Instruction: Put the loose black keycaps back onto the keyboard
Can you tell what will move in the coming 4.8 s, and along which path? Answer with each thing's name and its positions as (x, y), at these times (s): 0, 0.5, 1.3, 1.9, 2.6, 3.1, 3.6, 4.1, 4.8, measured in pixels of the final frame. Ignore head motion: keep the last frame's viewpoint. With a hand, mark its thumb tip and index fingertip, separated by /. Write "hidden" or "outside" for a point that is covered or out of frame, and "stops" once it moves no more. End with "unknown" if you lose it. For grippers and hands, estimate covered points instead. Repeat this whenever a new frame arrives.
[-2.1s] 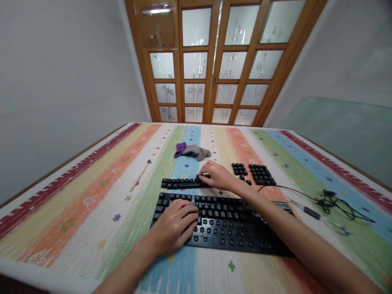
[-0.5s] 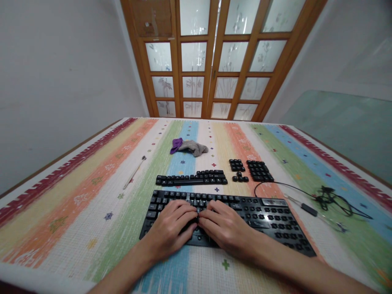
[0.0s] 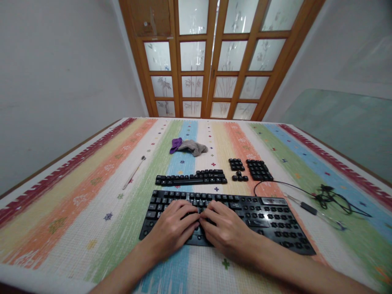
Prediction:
small black keycap: (198, 172) (198, 172) (198, 172) (198, 172) (197, 171) (196, 169) (203, 184) (207, 221) (208, 216)
left hand: (196, 222)/(203, 218) (198, 222)/(201, 224) (197, 222)/(202, 222) (199, 229)/(207, 208) (203, 245)/(206, 208) (204, 243)/(206, 206) (203, 240)/(205, 206) (205, 247)/(205, 206) (204, 221)/(207, 219)
right hand: (202, 224)/(203, 230) (202, 237)/(201, 236) (202, 221)/(204, 230) (212, 170)/(210, 173) (199, 171)/(198, 173) (197, 170)/(196, 169) (204, 185)/(203, 184) (210, 222)/(208, 223) (211, 222)/(209, 226)

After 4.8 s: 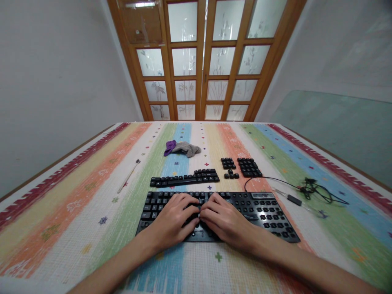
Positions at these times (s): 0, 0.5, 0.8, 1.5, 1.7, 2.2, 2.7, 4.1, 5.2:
small black keycap: (196, 171) (196, 171) (196, 171) (196, 171) (196, 171) (196, 171) (196, 171) (203, 190) (206, 215)
left hand: (197, 218)/(200, 216) (195, 218)/(200, 216) (195, 219)/(200, 215) (197, 218)/(201, 220) (198, 222)/(204, 220) (198, 220)/(202, 221) (198, 221)/(205, 205) (209, 255)/(206, 204) (205, 224)/(209, 202)
right hand: (203, 218)/(202, 223) (202, 217)/(199, 222) (201, 218)/(197, 218) (203, 219)/(204, 224) (203, 224)/(205, 228) (201, 222)/(203, 227) (201, 174)/(200, 177) (205, 190)/(203, 190) (210, 221)/(205, 222)

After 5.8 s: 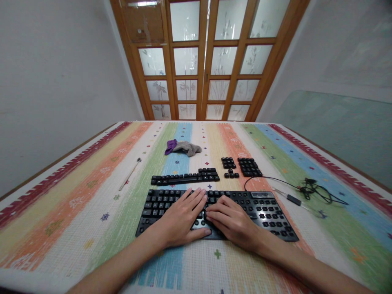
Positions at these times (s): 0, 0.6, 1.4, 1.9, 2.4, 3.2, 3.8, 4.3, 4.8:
small black keycap: (200, 171) (200, 171) (200, 171) (200, 171) (200, 171) (200, 171) (200, 171) (199, 168) (211, 211)
left hand: (209, 234)/(209, 200) (209, 232)/(209, 199) (203, 218)/(209, 200) (203, 219)/(210, 200) (203, 217)/(208, 216) (201, 219)/(208, 216) (203, 224)/(211, 218) (201, 223)/(210, 218) (203, 217)/(211, 211)
right hand: (210, 218)/(206, 219) (209, 217)/(205, 220) (209, 223)/(208, 228) (208, 226)/(208, 230) (209, 216)/(205, 220) (209, 215)/(210, 223) (203, 169)/(201, 170) (201, 167)/(200, 168) (215, 215)/(213, 213)

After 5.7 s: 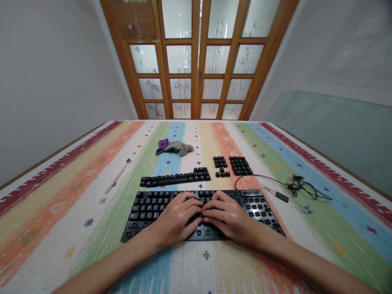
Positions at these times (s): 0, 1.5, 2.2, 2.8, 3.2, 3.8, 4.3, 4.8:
small black keycap: (196, 170) (196, 170) (196, 170) (194, 168) (200, 184) (207, 214) (209, 211) (210, 212)
right hand: (206, 218)/(201, 218) (206, 218)/(205, 226) (204, 169)/(203, 171) (195, 166)/(193, 167) (203, 185)/(201, 185) (211, 216)/(206, 218) (214, 219)/(209, 222) (212, 218)/(209, 221)

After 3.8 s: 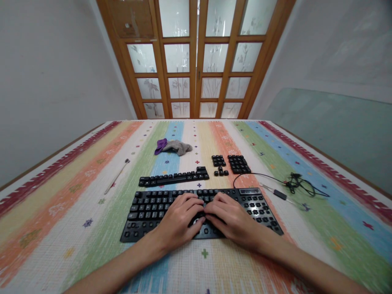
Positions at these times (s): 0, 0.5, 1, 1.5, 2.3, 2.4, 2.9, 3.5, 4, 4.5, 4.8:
wide black keycap: (201, 168) (201, 168) (201, 168) (201, 168) (201, 168) (201, 168) (198, 166) (214, 212) (216, 212) stops
left hand: (204, 218)/(206, 213) (204, 217)/(208, 214) (205, 216)/(209, 215) (206, 224)/(211, 218) (209, 238)/(211, 225) (209, 239)/(212, 225) (210, 241)/(214, 224) (210, 234)/(213, 225) (212, 236)/(217, 223) (213, 235)/(220, 216) (213, 235)/(219, 217)
right hand: (209, 215)/(205, 217) (212, 218)/(207, 220) (210, 217)/(207, 219) (209, 218)/(210, 223) (203, 167)/(202, 170) (203, 167)/(201, 170) (201, 167)/(201, 163) (221, 213)/(218, 213) (220, 216)/(216, 218) stops

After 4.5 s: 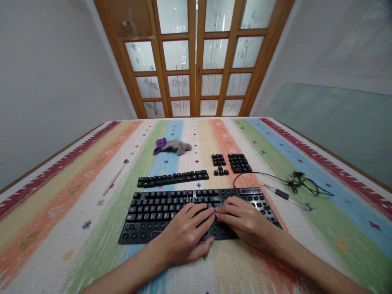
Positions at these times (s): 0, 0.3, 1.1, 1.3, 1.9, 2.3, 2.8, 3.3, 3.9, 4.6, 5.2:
left hand: (212, 237)/(219, 218) (212, 237)/(218, 218) (216, 241)/(219, 219) (217, 242)/(219, 220) (216, 242)/(218, 220) (215, 243)/(217, 219) (216, 242)/(219, 219) (216, 240)/(218, 219) (215, 242)/(218, 221) (124, 179)/(126, 173) (142, 178)/(143, 177)
right hand: (224, 216)/(217, 220) (222, 216)/(217, 221) (222, 223)/(215, 223) (223, 221)/(218, 224) (220, 208)/(221, 212) (219, 212)/(223, 217) (218, 213)/(226, 218) (217, 211)/(225, 219) (218, 212)/(224, 217) (221, 210)/(223, 217) (221, 210)/(223, 216)

